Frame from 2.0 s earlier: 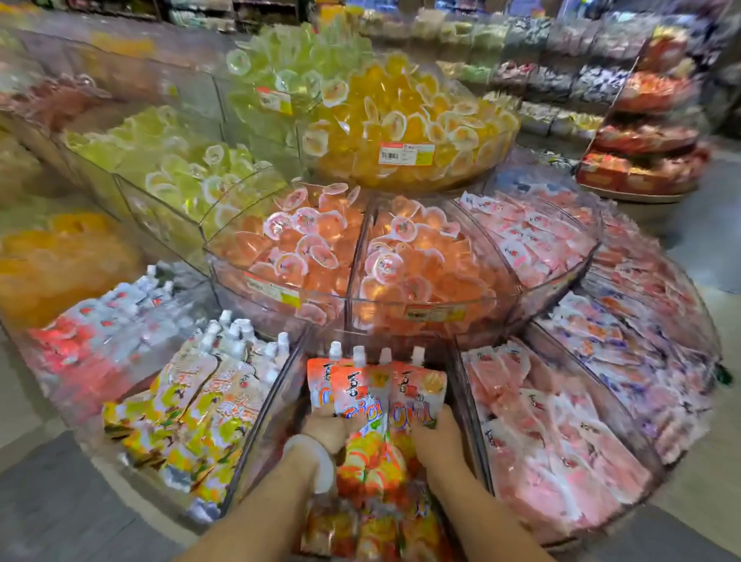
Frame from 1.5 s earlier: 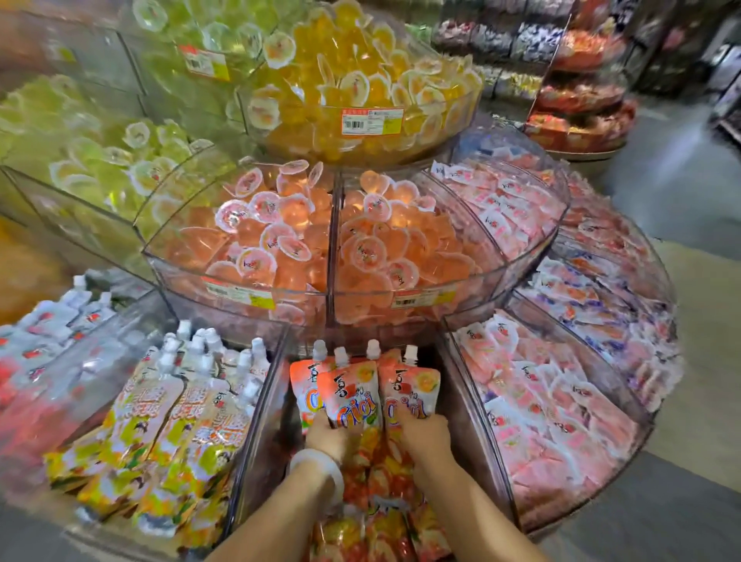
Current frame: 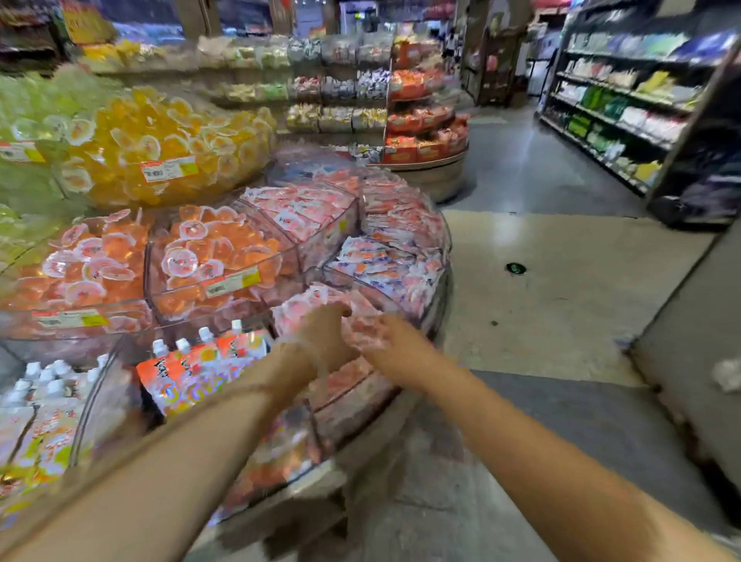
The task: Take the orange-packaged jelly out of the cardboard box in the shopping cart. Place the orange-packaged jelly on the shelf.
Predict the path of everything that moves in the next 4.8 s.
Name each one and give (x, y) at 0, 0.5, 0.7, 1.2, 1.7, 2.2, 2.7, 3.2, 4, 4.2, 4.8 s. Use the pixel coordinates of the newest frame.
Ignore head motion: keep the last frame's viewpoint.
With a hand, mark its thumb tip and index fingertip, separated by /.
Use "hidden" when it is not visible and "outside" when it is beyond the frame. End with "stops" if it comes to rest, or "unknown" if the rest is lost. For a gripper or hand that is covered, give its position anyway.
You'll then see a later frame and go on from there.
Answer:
left hand: (363, 344)/(350, 312) outside outside outside outside outside outside outside outside outside outside
right hand: (360, 348)/(359, 330) outside outside outside outside outside outside outside outside outside outside

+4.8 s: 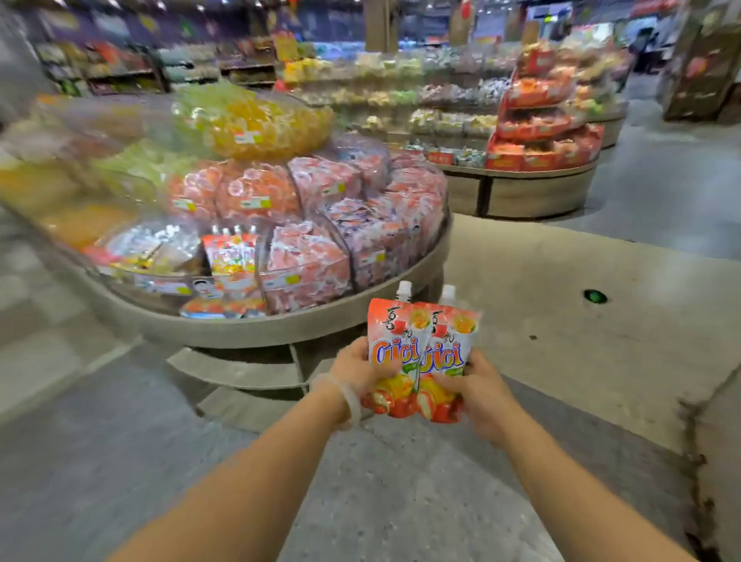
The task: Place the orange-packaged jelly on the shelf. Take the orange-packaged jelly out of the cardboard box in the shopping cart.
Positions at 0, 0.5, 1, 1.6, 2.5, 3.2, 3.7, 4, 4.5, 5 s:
orange jelly pouch: (396, 357) (135, 345) (109, 228) (169, 246) (168, 236) (160, 238) hidden hidden hidden hidden
orange jelly pouch: (445, 362) (191, 333) (156, 229) (206, 259) (198, 253) (182, 240) hidden hidden hidden hidden
left hand: (402, 368)/(396, 351) (162, 352)/(157, 340) (132, 246)/(124, 245) (184, 265)/(180, 261) (185, 271)/(183, 246) (267, 248)/(280, 226) (411, 337)/(437, 319) (538, 420)/(580, 407) outside outside
right hand: (431, 382)/(435, 355) (193, 349)/(189, 330) (162, 245)/(158, 232) (200, 271)/(214, 269) (206, 268)/(227, 250) (286, 253)/(298, 244) (440, 378)/(472, 367) (578, 482)/(626, 482) outside outside

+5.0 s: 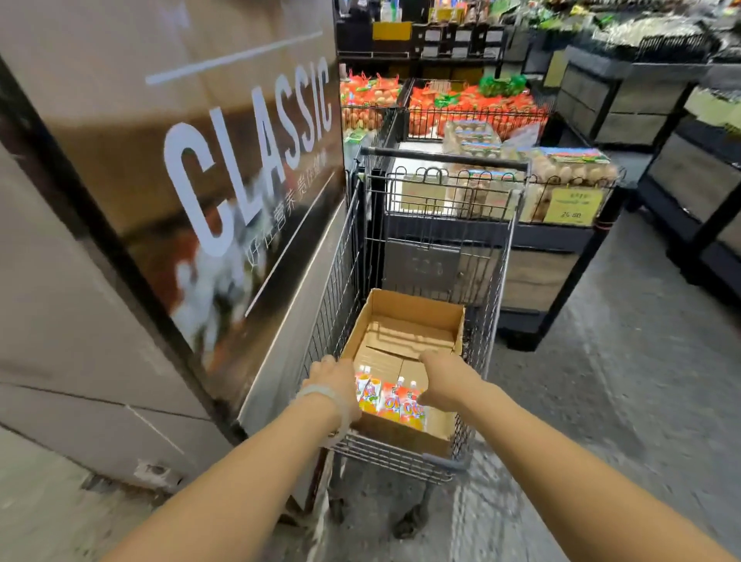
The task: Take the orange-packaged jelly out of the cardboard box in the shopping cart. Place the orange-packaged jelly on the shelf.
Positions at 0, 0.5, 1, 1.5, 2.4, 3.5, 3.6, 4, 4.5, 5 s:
orange jelly pouch: (366, 392) (366, 392) (361, 388) (366, 394) (371, 378) (341, 390) (314, 444) hidden hidden hidden
orange jelly pouch: (394, 401) (394, 401) (394, 401) (394, 400) (404, 382) (393, 357) (370, 393) hidden hidden hidden
left hand: (357, 408)/(347, 369) (370, 376)/(363, 361) (371, 394)/(351, 382) (372, 395)/(353, 387) (378, 385)/(371, 376) (364, 394)/(338, 380) (344, 447)/(306, 437) unknown
right hand: (419, 396)/(423, 361) (419, 381)/(419, 368) (396, 412)/(413, 412) (402, 403)/(419, 414) (399, 395)/(405, 388) (393, 372)/(384, 354) (371, 411)/(359, 388) unknown

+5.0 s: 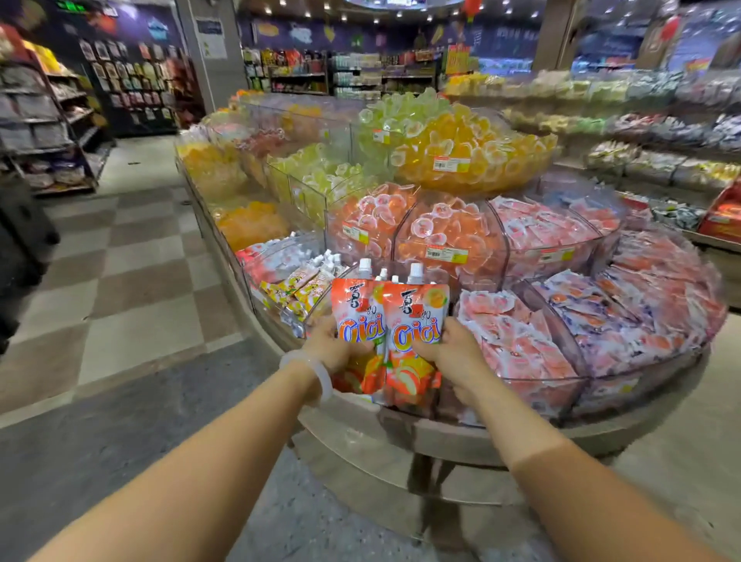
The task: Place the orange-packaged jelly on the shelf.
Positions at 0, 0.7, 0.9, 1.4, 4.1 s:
orange jelly pouch: (359, 334) (373, 321) (381, 326) (380, 339) (376, 335)
left hand: (372, 346)/(366, 328) (375, 327)/(374, 315) (377, 334)/(376, 328) (381, 342)/(377, 336) (355, 330)/(350, 323)
right hand: (410, 345)/(416, 323) (414, 332)/(415, 327) (415, 337)/(422, 338) (415, 339)/(437, 331) (377, 302)/(385, 288)

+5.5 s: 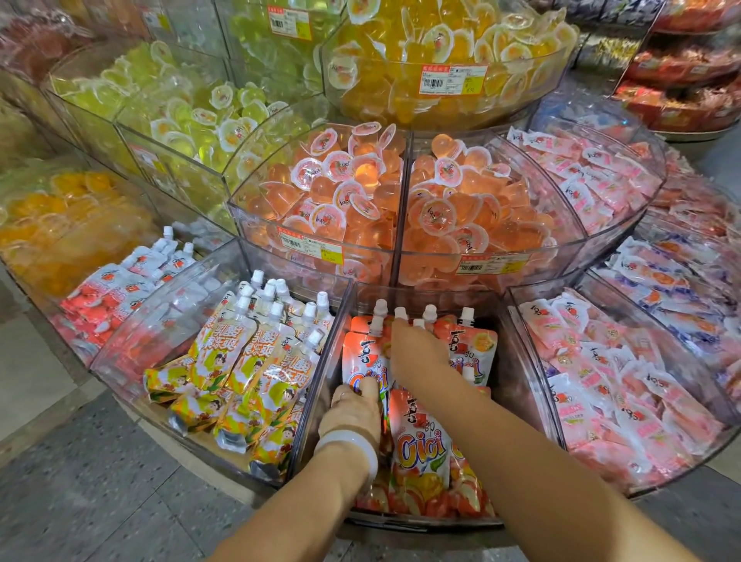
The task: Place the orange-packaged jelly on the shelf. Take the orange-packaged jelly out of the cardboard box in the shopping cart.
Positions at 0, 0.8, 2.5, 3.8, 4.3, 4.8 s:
left hand: (338, 402)/(354, 382) (387, 406)/(391, 371) unknown
right hand: (405, 346)/(400, 316) (433, 377)/(425, 352) unknown

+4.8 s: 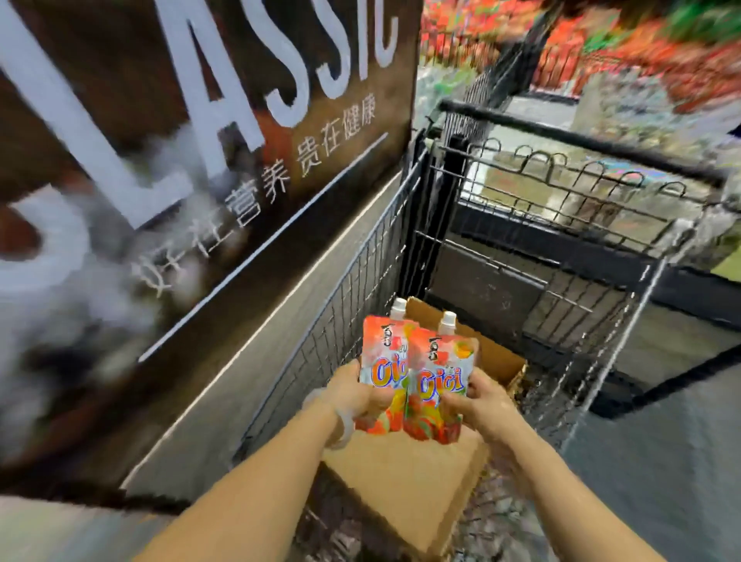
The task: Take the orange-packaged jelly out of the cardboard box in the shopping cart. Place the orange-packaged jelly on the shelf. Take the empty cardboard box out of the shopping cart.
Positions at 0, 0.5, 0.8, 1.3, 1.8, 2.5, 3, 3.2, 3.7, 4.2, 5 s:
orange jelly pouch: (386, 373) outside hidden hidden hidden hidden hidden hidden hidden hidden hidden
orange jelly pouch: (440, 385) outside hidden hidden hidden hidden hidden hidden hidden hidden hidden
left hand: (394, 403)/(388, 383) outside unknown
right hand: (437, 396)/(437, 374) outside unknown

